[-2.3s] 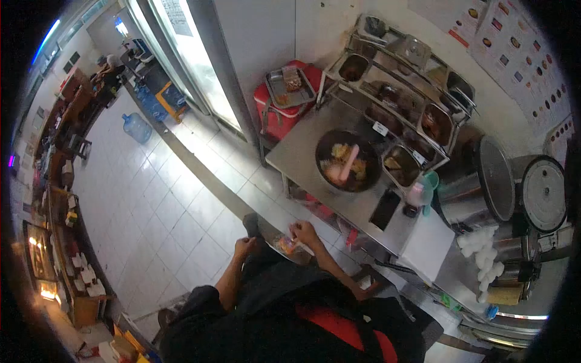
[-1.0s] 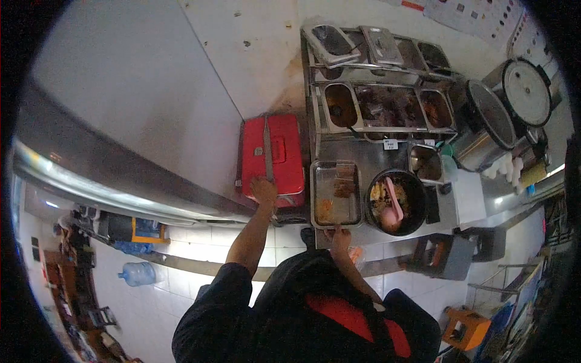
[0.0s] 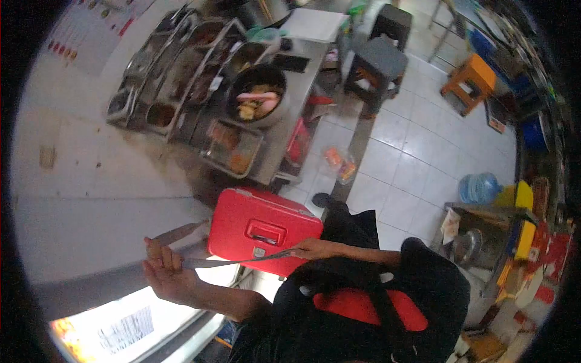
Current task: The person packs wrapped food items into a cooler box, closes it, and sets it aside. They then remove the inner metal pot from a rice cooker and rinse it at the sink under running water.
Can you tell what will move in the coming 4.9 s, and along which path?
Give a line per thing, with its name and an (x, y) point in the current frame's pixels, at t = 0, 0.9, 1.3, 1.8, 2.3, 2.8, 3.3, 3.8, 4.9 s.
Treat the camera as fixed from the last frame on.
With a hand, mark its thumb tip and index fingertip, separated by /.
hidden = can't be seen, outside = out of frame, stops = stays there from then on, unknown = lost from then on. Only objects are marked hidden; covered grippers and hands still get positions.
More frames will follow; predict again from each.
red cooler box with white interior: (264, 232) (464, 49) (422, 1) outside (402, 17) outside outside outside (375, 33)
left hand: (142, 264)/(146, 247) (421, 2)/outside outside outside (414, 45)/(410, 52) (417, 0)/(414, 7) outside (415, 31)/(419, 37) (412, 41)/(419, 49)
right hand: (293, 253)/(295, 255) (463, 53)/(461, 59) (431, 4)/(429, 8) (418, 7)/(419, 10) (397, 12)/(390, 12) (390, 9)/(385, 14) outside outside outside

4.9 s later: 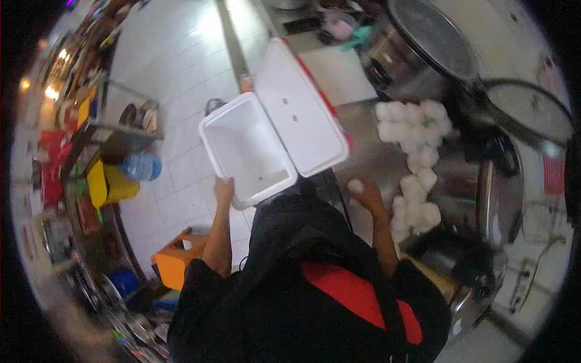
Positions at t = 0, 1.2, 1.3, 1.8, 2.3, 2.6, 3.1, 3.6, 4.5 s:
wrapped white rice ball: (356, 186) (243, 143) stops
wrapped white rice ball: hidden hidden (425, 214) (386, 183) (257, 136) stops
wrapped white rice ball: hidden hidden hidden hidden hidden hidden hidden (420, 208) (252, 156)
left hand: (231, 181)/(219, 176) (239, 182)/(228, 175) (239, 182)/(228, 174) (240, 183)/(226, 179) (232, 174)/(220, 165) (233, 172)/(223, 165) (232, 172)/(224, 165) (232, 175)/(226, 173) (232, 172)/(218, 162)
right hand: (348, 191)/(358, 179) (363, 186)/(373, 183) (413, 200)/(433, 209) (377, 191)/(393, 169) (254, 143)/(261, 128) (252, 144)/(259, 128) (287, 179)/(287, 171) (411, 207)/(426, 205) (253, 163)/(258, 152)

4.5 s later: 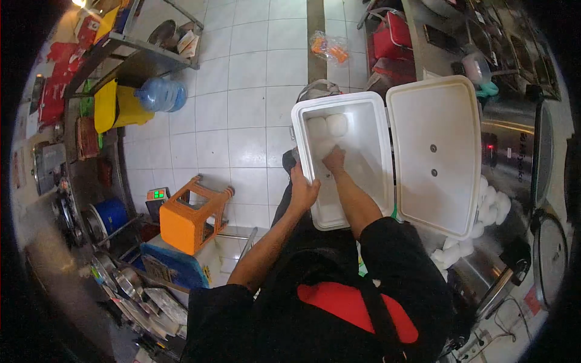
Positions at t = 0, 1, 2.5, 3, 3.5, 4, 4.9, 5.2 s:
red cooler box with white interior: (377, 159) (361, 148) (358, 148) (361, 151) (377, 155) (378, 156) (364, 148) (379, 151)
wrapped white rice ball: hidden (436, 259) hidden (342, 143) stops
wrapped white rice ball: hidden hidden (450, 285) (433, 271) (331, 158) (325, 162) (326, 168) (326, 168)
wrapped white rice ball: hidden hidden hidden hidden hidden hidden (433, 259) (414, 260)
right hand: (322, 155)/(330, 144) (433, 260)/(441, 261) (383, 230)/(377, 218) (424, 265)/(433, 263) (322, 165)/(330, 151) (323, 160)/(335, 155) (435, 252)/(442, 267) (414, 266)/(423, 252)

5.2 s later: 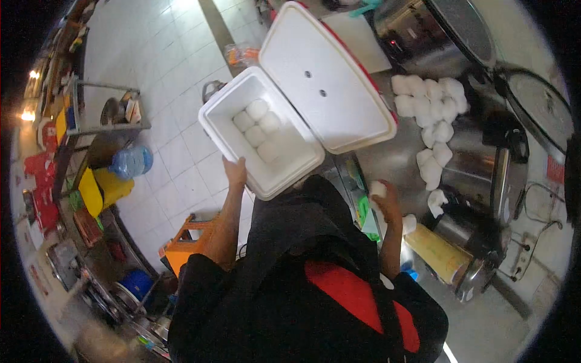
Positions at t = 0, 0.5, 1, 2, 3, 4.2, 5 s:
wrapped white rice ball: (378, 190) (280, 136) stops
wrapped white rice ball: (409, 224) (409, 224) (409, 224) (273, 156) (275, 165) stops
wrapped white rice ball: hidden hidden hidden hidden (435, 171) (283, 153) (290, 152)
right hand: (374, 195)/(382, 178) (268, 144)/(276, 128) (318, 181)/(316, 173) (266, 162)/(267, 147) (390, 161)/(389, 158) (283, 161)/(283, 152) (414, 174)/(426, 171)

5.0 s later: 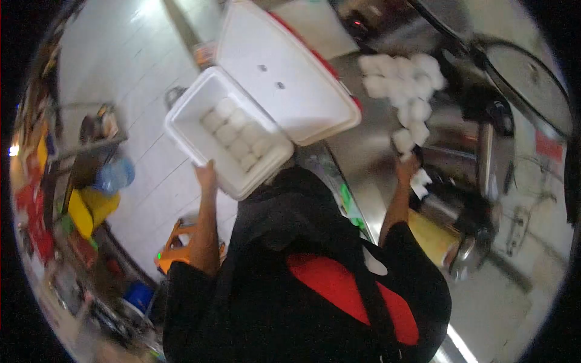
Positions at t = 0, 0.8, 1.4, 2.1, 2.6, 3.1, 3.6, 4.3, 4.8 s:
wrapped white rice ball: (406, 158) (235, 103) (228, 101) stops
wrapped white rice ball: (403, 141) (403, 141) (403, 141) (402, 136) (389, 157) (239, 111) stops
wrapped white rice ball: (418, 133) (418, 133) (418, 133) (418, 133) (418, 133) (418, 133) (418, 133) (393, 131) (242, 139)
right hand: (393, 155)/(406, 151) (224, 115)/(219, 101) (208, 116)/(210, 111) (388, 136)/(402, 137) (389, 153)/(395, 140) (234, 116)/(243, 107) (236, 116)/(243, 113) (380, 132)/(394, 127) (238, 145)/(239, 132)

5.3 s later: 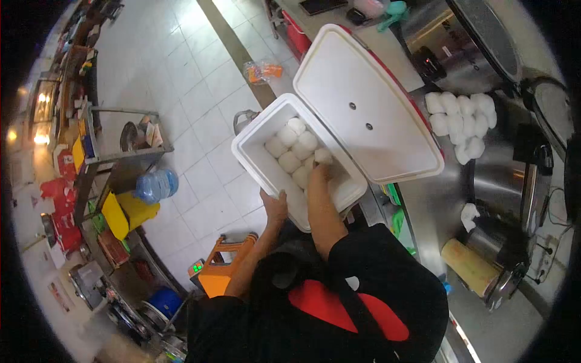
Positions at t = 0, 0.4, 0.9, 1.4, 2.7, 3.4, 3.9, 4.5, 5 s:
red cooler box with white interior: (327, 138) (325, 142) (319, 140) (324, 143) (322, 145) (320, 148) (324, 143) (324, 142) (319, 141)
wrapped white rice ball: (463, 154) (463, 154) (463, 154) (423, 215) (331, 169) (331, 169) (331, 169) (331, 169) hidden
wrapped white rice ball: hidden hidden hidden hidden (513, 140) (502, 136) (275, 157) (277, 148) (282, 149)
right hand: (309, 156)/(317, 153) (300, 169)/(306, 162) (469, 139)/(481, 141) (427, 222)/(423, 203) (428, 220)/(418, 207) (495, 133)/(504, 128) (284, 165)/(275, 148) (273, 153)/(274, 146) (499, 106)/(502, 105)

